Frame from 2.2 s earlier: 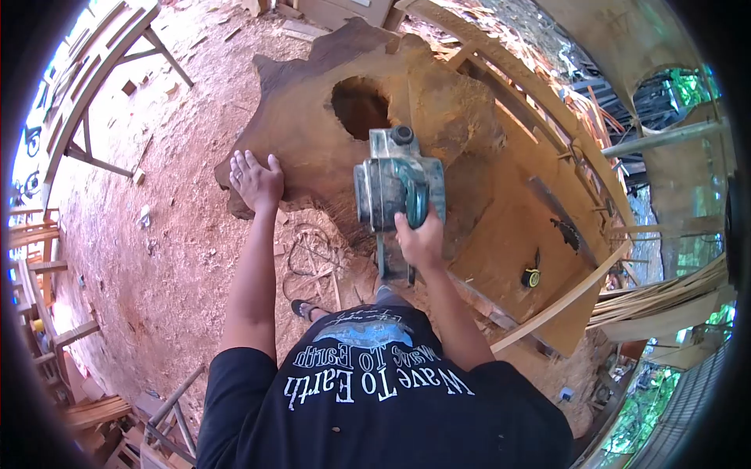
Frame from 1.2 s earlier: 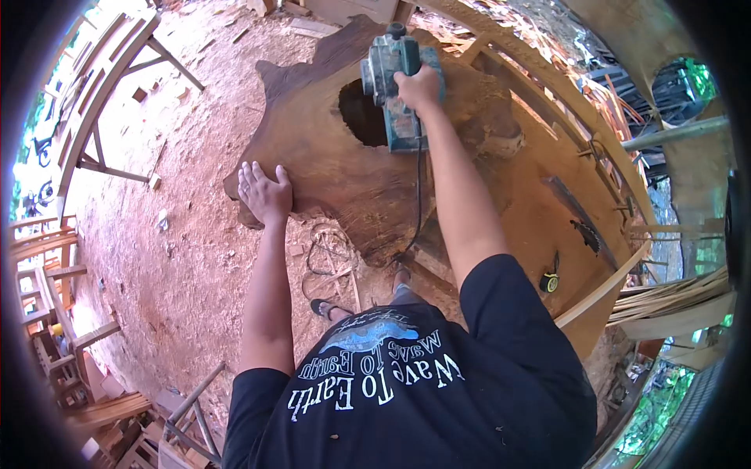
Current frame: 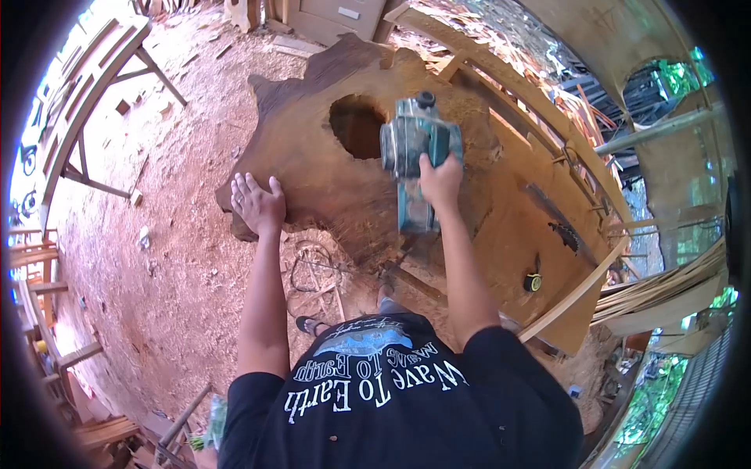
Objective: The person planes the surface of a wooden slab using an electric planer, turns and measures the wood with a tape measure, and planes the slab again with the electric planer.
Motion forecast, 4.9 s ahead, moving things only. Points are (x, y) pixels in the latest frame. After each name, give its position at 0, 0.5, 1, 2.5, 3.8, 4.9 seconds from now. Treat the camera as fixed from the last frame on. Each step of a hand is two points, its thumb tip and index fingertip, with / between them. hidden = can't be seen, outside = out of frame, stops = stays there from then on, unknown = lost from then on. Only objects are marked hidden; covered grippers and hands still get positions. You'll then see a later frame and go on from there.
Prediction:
teal electric planer: (420, 150) (426, 130) (424, 167) (418, 106) (401, 98) (399, 151)
right hand: (423, 159)/(432, 156) (425, 123)/(437, 124) (420, 173)/(430, 168) (418, 90)/(427, 100) (408, 82)/(416, 91) (412, 151)/(421, 151)

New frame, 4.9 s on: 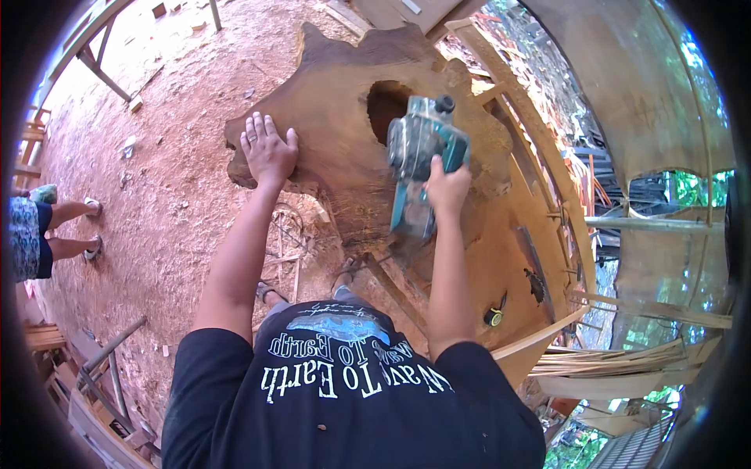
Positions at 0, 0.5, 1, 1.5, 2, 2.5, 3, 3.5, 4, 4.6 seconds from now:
teal electric planer: (425, 152) (439, 96) (430, 141) (377, 195) (370, 152) (367, 113) (365, 78) (371, 225) (362, 145) (361, 90)
left hand: (289, 130)/(263, 115) (289, 131)/(263, 116) (289, 131)/(263, 116) (283, 132)/(262, 114) (258, 124)/(227, 127) stops
right hand: (437, 157)/(445, 161) (451, 87)/(455, 94) (442, 146)/(447, 142) (387, 211)/(394, 202) (376, 160)/(386, 152) (375, 111)/(383, 108) (368, 70)/(379, 75) (379, 246)/(392, 233) (370, 147)/(382, 144) (368, 80)/(381, 83)

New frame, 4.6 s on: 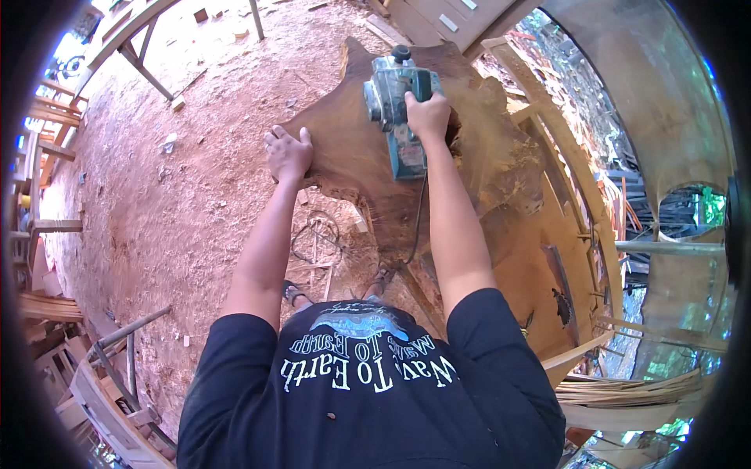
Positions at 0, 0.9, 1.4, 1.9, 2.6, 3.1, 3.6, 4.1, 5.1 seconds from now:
teal electric planer: (401, 103) (405, 217) (406, 148) (403, 86) (404, 227) (388, 164) (386, 148) (387, 133) (409, 211)
right hand: (408, 93)/(420, 97) (413, 226)/(428, 222) (410, 139)/(423, 152) (402, 73)/(416, 81) (409, 246)/(421, 242) (410, 164)/(424, 158) (407, 141)/(418, 140) (406, 121)/(417, 120) (416, 220)/(432, 215)

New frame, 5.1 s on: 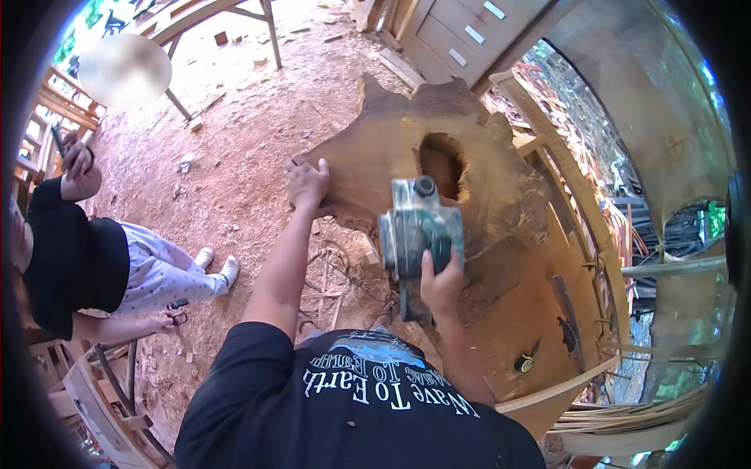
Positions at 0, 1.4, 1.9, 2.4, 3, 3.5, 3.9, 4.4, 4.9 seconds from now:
teal electric planer: (420, 240) (407, 219) (394, 185) (413, 235) (522, 326) (543, 320) (550, 322) stops
left hand: (322, 161)/(297, 160) (321, 161)/(296, 160) (319, 158)/(297, 159) (317, 154)/(294, 156) (321, 176)/(298, 170) (357, 270)/(363, 271) (378, 256)/(374, 256) (377, 261)/(371, 264) (380, 259)/(376, 267)
right hand: (427, 248)/(441, 244) (415, 223)/(418, 222) (399, 184)/(407, 183) (407, 237)/(409, 233) (527, 333)/(530, 325) (542, 326)/(545, 319) (585, 292)/(588, 293) (536, 174)/(540, 172) (526, 178)/(536, 175)

